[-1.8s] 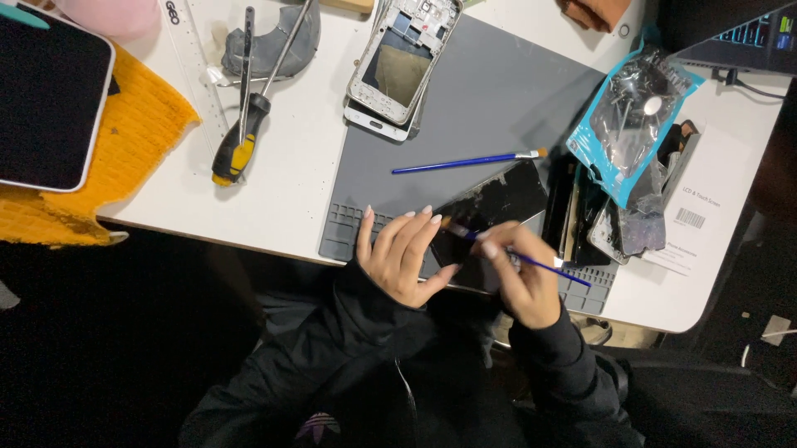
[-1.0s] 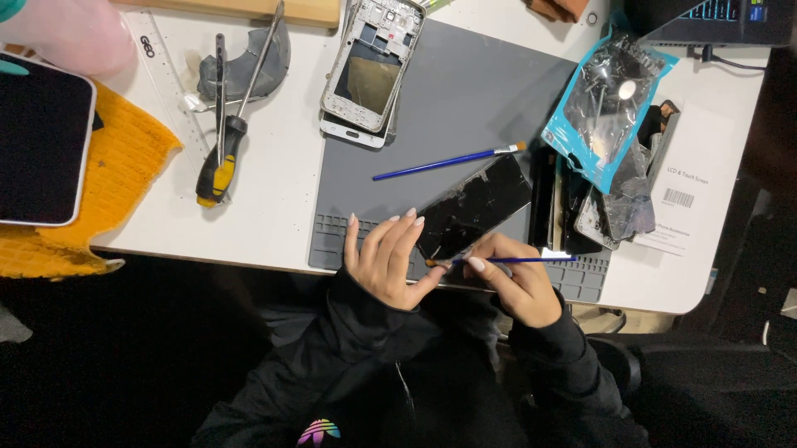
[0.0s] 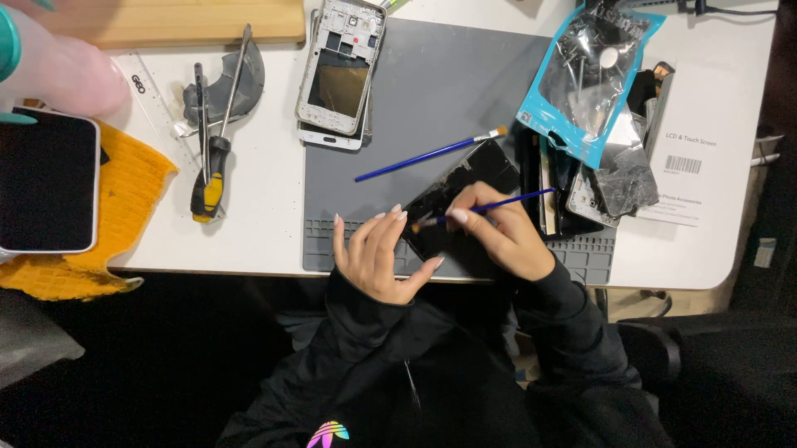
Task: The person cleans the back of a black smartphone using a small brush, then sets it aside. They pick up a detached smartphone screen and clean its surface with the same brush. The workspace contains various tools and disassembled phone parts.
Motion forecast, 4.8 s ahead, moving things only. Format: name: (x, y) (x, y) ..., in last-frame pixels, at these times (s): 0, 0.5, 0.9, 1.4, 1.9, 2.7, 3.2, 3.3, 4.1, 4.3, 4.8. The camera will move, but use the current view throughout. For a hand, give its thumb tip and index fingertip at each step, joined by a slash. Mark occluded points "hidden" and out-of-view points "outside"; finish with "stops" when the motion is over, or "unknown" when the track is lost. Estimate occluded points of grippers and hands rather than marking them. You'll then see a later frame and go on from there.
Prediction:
black smartphone: (457, 193) (464, 193) (469, 188) (466, 202) (476, 201) (360, 41) (339, 37) (342, 51) (333, 63) stops
thin blue brush: (488, 207) (452, 189) (449, 199) (516, 222) (592, 254) (586, 239) (581, 238) (580, 238) (577, 212) (523, 193) (459, 165)
blue brush with wider bristles: (431, 154) (431, 154) (431, 154) (431, 154) (431, 154) (431, 154) (431, 154) (431, 154) (429, 141) (429, 147) (387, 155)
left hand: (439, 255)/(406, 216) (449, 256)/(414, 218) (448, 254)/(413, 217) (449, 255)/(415, 212) (471, 240)/(451, 191) (376, 90)/(314, 31) (359, 78)/(297, 31) (360, 87)/(301, 40) (383, 173)/(380, 157) (388, 177)/(377, 165) (386, 216)/(372, 238)
right hand: (454, 218)/(454, 231) (452, 201)/(455, 216) (465, 209)/(465, 221) (519, 226)/(509, 233) (610, 245)/(590, 243) (598, 238)/(585, 240) (591, 236)/(578, 239) (591, 235)/(578, 239) (577, 231)/(553, 253) (527, 223)/(547, 194) (461, 207)/(487, 155)

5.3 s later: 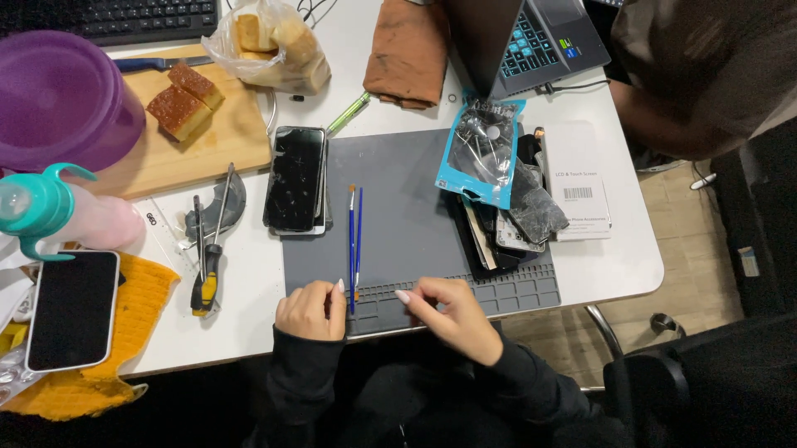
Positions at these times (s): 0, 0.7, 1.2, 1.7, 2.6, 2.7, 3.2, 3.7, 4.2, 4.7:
cracked detached phone screen: (533, 207) (531, 204) (536, 197) (550, 178) (487, 244) (479, 247) (467, 224) (452, 238) (433, 264) (436, 265)
left hand: (338, 287)/(333, 299) (372, 286)/(366, 273) (364, 289)/(360, 279) (361, 287)/(360, 278) (332, 286)/(344, 283) (334, 286)/(345, 282) (340, 288)/(347, 286) (366, 301)/(368, 303) (410, 276)/(405, 275) (426, 276)/(416, 281)
right hand: (403, 289)/(408, 308) (518, 225)/(549, 192) (523, 218)/(538, 211) (569, 184)/(576, 185) (524, 218)/(527, 231) (516, 222)/(517, 236) (503, 213)/(509, 216) (497, 221)/(498, 236) (487, 247)/(488, 261) (487, 255)/(488, 264)

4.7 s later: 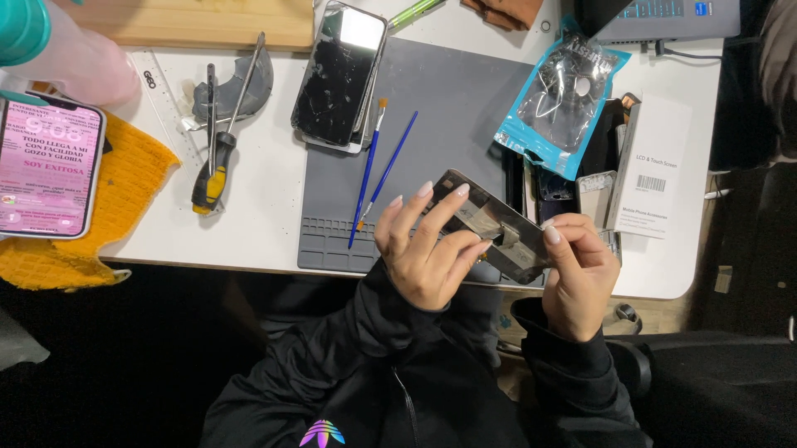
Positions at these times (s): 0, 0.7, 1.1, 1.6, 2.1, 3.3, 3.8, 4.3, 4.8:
thin blue brush: (389, 169) (389, 169) (389, 169) (389, 169) (389, 169) (389, 169) (389, 169) (389, 169) (407, 179)
cracked detached phone screen: (491, 227) (483, 235) (486, 232) (481, 234) (509, 212) (451, 197) (448, 197) (442, 198) (439, 194)
left hand: (490, 240)/(473, 242) (498, 276)/(488, 278) (486, 236)/(466, 236) (498, 272)/(474, 269) (479, 252)/(455, 254) (441, 256)/(420, 227) (441, 269)/(425, 240) (428, 265)/(414, 234) (378, 203)/(362, 209)
right hand: (549, 230)/(544, 239) (550, 223)/(550, 232) (541, 223)/(536, 232) (543, 222)/(538, 241) (572, 212)/(569, 225) (461, 245)/(478, 225) (458, 249)/(470, 227) (472, 244)/(466, 246) (463, 255)/(457, 276)

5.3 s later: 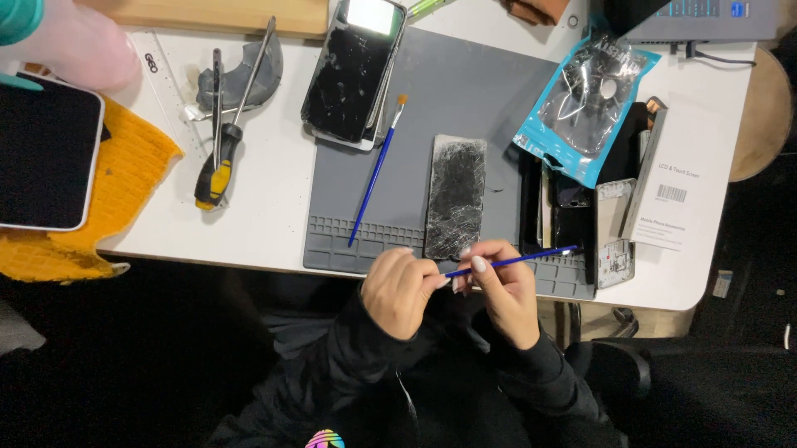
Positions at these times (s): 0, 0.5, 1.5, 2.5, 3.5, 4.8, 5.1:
thin blue brush: (498, 264) (496, 312) (557, 210) (550, 169) (521, 164) (500, 160) (500, 155)
left hand: (449, 273)/(432, 276) (423, 308)/(430, 261) (435, 264)/(436, 261) (442, 245)/(429, 236) (437, 241)/(426, 235) (443, 245)/(426, 237) (443, 244)/(426, 237)
right hand: (480, 261)/(468, 253) (485, 305)/(470, 301) (536, 195)/(535, 192) (522, 147)/(509, 163) (491, 140)/(486, 160) (471, 136)/(470, 156) (467, 140)/(468, 157)

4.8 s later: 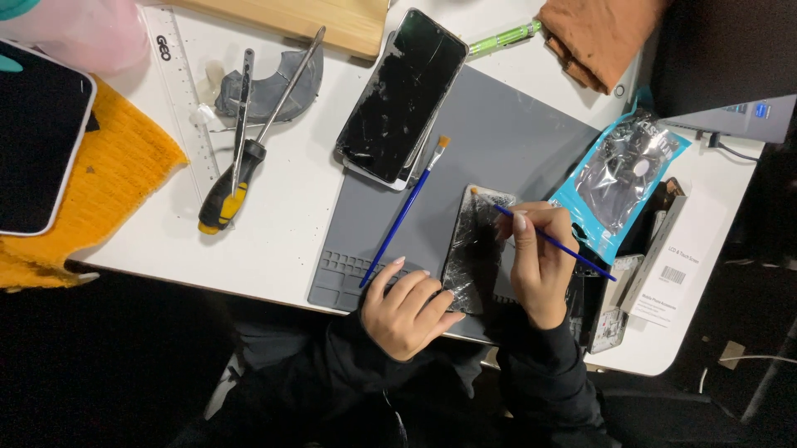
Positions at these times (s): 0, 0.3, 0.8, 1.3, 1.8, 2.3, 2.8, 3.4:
thin blue brush: (544, 235) (546, 231) (540, 241) (541, 241) (543, 252) (554, 252) (563, 250) (560, 250)
right hand: (524, 210)/(516, 227) (520, 213)/(514, 228) (515, 222)/(511, 232) (515, 225)/(513, 236) (513, 232)/(512, 245) (524, 232)/(524, 247) (524, 231)/(524, 246) (538, 228)/(537, 248)

